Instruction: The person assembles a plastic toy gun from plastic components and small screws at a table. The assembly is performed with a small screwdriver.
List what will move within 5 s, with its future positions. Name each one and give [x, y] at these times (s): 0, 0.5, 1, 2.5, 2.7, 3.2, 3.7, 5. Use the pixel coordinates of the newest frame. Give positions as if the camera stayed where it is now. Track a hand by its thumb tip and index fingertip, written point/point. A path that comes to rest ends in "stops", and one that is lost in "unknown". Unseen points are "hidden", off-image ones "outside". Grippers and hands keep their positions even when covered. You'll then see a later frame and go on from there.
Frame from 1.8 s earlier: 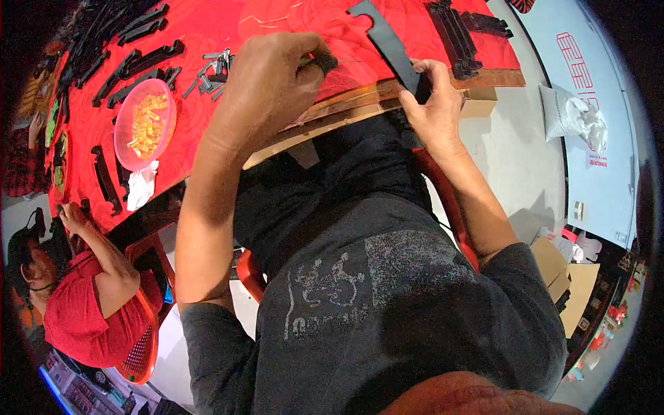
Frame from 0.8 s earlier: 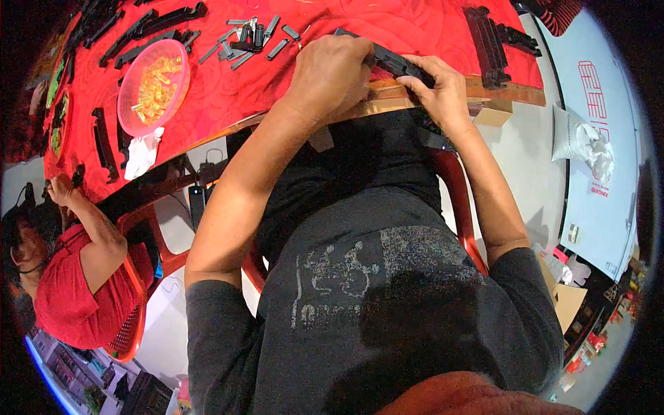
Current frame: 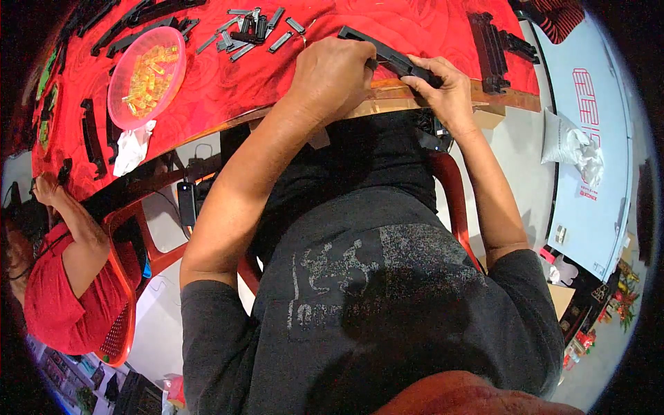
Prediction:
long black plastic housing: [390, 56] [390, 55] [396, 59] [384, 27] [385, 26] [365, 34] [339, 61] [366, 9]
small yellow-handled screwdriver: hidden hidden [361, 67] [213, 80] [212, 82] [207, 91] stops
left hand: [366, 67]/[368, 57] [376, 70]/[371, 65] [357, 68]/[351, 63] [217, 86]/[210, 72] [218, 91]/[211, 74] [308, 86]/[310, 69] [325, 64]/[317, 50] [160, 16]/[167, 7]
right hand: [407, 79]/[411, 59] [407, 80]/[411, 60] [419, 90]/[427, 60] [414, 57]/[394, 56] [413, 55]/[392, 53] [394, 65]/[370, 61] [380, 93]/[347, 74] [386, 38]/[358, 28]

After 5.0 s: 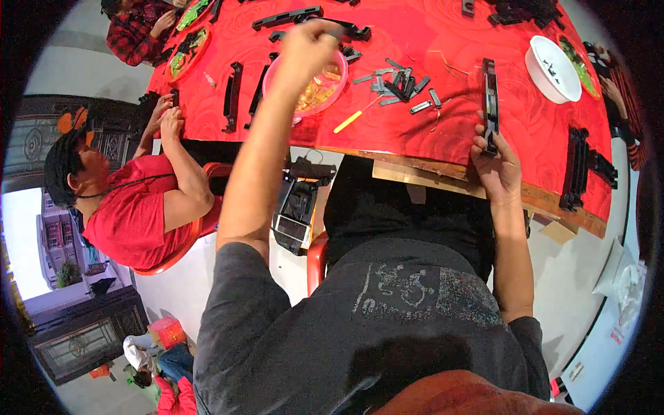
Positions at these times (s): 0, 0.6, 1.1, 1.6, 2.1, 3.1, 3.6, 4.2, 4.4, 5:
long black plastic housing: [490, 106] [486, 102] [483, 103] [483, 105] [486, 108] [488, 122] stops
long black plastic housing: hidden [312, 43] [324, 7] [408, 59] [432, 73] [416, 87] [473, 119] [468, 141] stops
small yellow-handled screwdriver: [353, 118] [353, 118] [353, 118] [353, 118] [353, 118] [353, 118] [353, 118] [352, 115] [355, 116] [453, 123]
left hand: [333, 37]/[338, 30] [278, 43]/[295, 33] [298, 16]/[301, 10] [387, 70]/[388, 68] [403, 84]/[412, 77] [404, 98]/[413, 79] [453, 142]/[458, 124] [346, 128]/[340, 113] [343, 125]/[338, 118] [446, 112]/[443, 110]
right hand: [497, 134]/[479, 116] [499, 138]/[473, 120] [492, 140]/[481, 119] [490, 141]/[479, 117] [488, 141]/[478, 116] [504, 167]/[486, 155] [462, 147]/[456, 134] [479, 143]/[462, 139] [482, 144]/[463, 140] [484, 147]/[466, 141]

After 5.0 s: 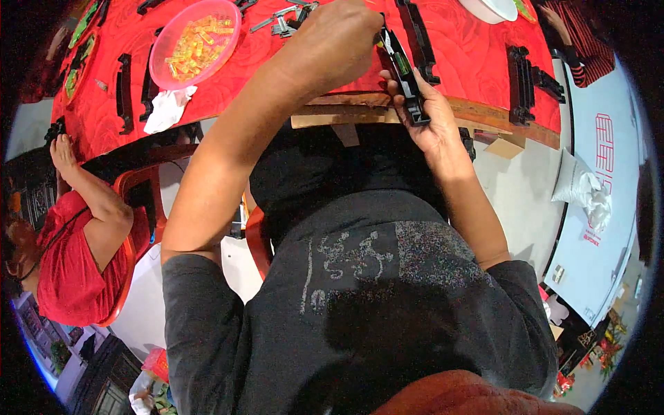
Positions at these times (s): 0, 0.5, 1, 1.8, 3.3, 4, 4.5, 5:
long black plastic housing: [402, 68] [404, 71] [406, 72] [406, 88] [429, 114] [439, 108] stops
left hand: [369, 33]/[364, 32] [367, 49]/[366, 44] [372, 34]/[367, 22] [352, 31]/[354, 33] [369, 80]/[378, 75] [395, 92]/[396, 87] [415, 91]/[408, 85] [419, 90]/[424, 84]
right hand: [417, 70]/[394, 67] [418, 70]/[395, 66] [419, 72]/[397, 68] [423, 92]/[399, 88] [473, 110]/[432, 102] [465, 127]/[463, 122] [463, 119]/[461, 117] [461, 115]/[461, 122]

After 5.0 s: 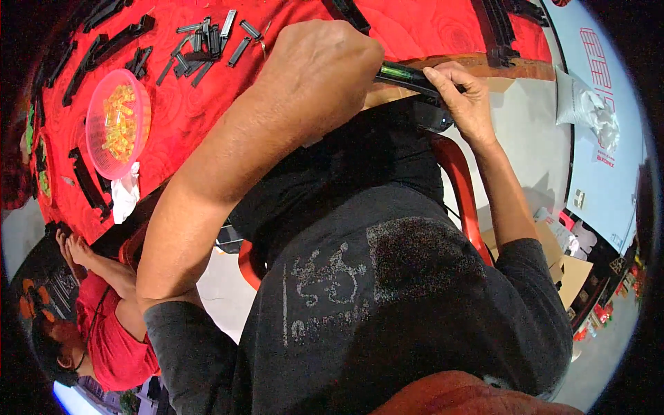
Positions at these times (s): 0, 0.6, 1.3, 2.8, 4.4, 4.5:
long black plastic housing: [394, 74] [392, 73] [396, 75] [390, 69] [406, 67] [406, 67]
left hand: [357, 74]/[361, 62] [363, 47]/[351, 48] [378, 53]/[365, 52] [388, 68]/[396, 51] [368, 66]/[358, 63] [370, 65]/[360, 62]
right hand: [427, 76]/[430, 83] [424, 78]/[428, 83] [422, 76]/[426, 81] [425, 65]/[431, 65] [423, 55]/[432, 62] [423, 55]/[432, 62]

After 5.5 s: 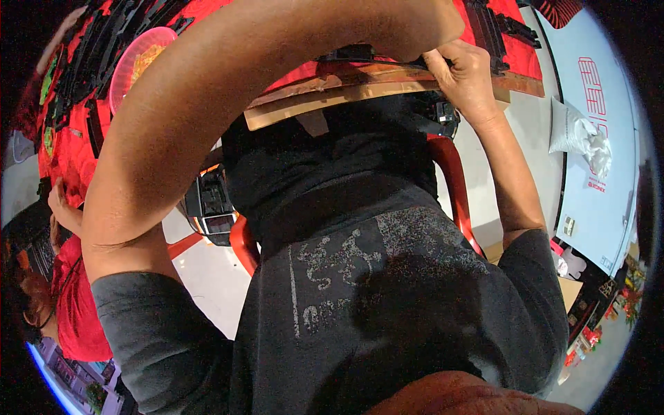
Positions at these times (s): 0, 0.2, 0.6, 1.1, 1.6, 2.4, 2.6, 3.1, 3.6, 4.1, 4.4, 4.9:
long black plastic housing: [373, 55] [378, 57] [384, 58] [387, 57] [383, 55] [381, 56] [384, 58] [380, 59] [375, 63] [371, 63] [362, 71] [369, 63]
small yellow-handled screwdriver: hidden hidden hidden hidden hidden hidden hidden hidden [352, 72] [361, 80] [357, 85] hidden
left hand: [392, 50]/[394, 39] [378, 40]/[384, 29] [371, 47]/[372, 45] [340, 49]/[351, 45] [341, 43]/[355, 50] [339, 57]/[339, 48] [332, 60]/[338, 57] [338, 78]/[335, 70] [347, 79]/[338, 77] [354, 80]/[350, 74] [348, 86]/[341, 82] [347, 91]/[344, 88]
right hand: [421, 47]/[430, 51] [420, 50]/[432, 54] [416, 49]/[429, 54] [424, 48]/[437, 57] [423, 49]/[437, 57] [420, 50]/[427, 55] [421, 51]/[430, 57] [419, 56]/[428, 62] [412, 65]/[427, 76] [412, 67]/[413, 68] [395, 83]/[389, 72] [388, 94]/[377, 85]

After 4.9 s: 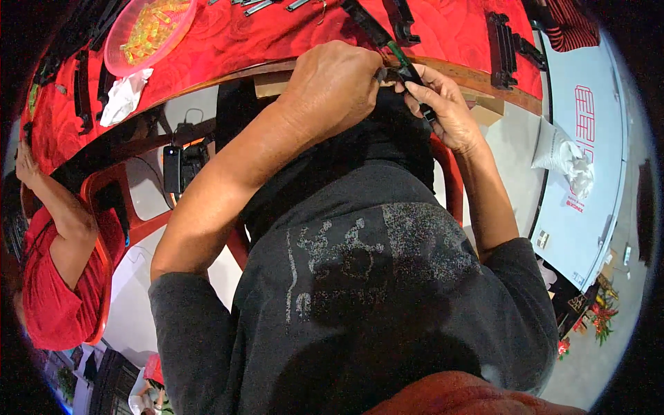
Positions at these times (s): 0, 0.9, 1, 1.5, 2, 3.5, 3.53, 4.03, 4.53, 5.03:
left hand: [373, 74]/[367, 71] [376, 82]/[367, 79] [377, 85]/[369, 83] [376, 89]/[368, 86] [381, 88]/[364, 87] [378, 89]/[370, 88] [378, 89]/[371, 87] [380, 97]/[374, 93] [381, 98]/[371, 94] [373, 86]/[365, 83]
right hand: [409, 85]/[397, 75] [408, 85]/[398, 78] [407, 85]/[397, 78] [403, 86]/[392, 84] [397, 87]/[390, 84] [392, 92]/[389, 84] [392, 92]/[389, 84] [389, 88]/[387, 85] [393, 84]/[395, 90] [394, 83]/[396, 91]

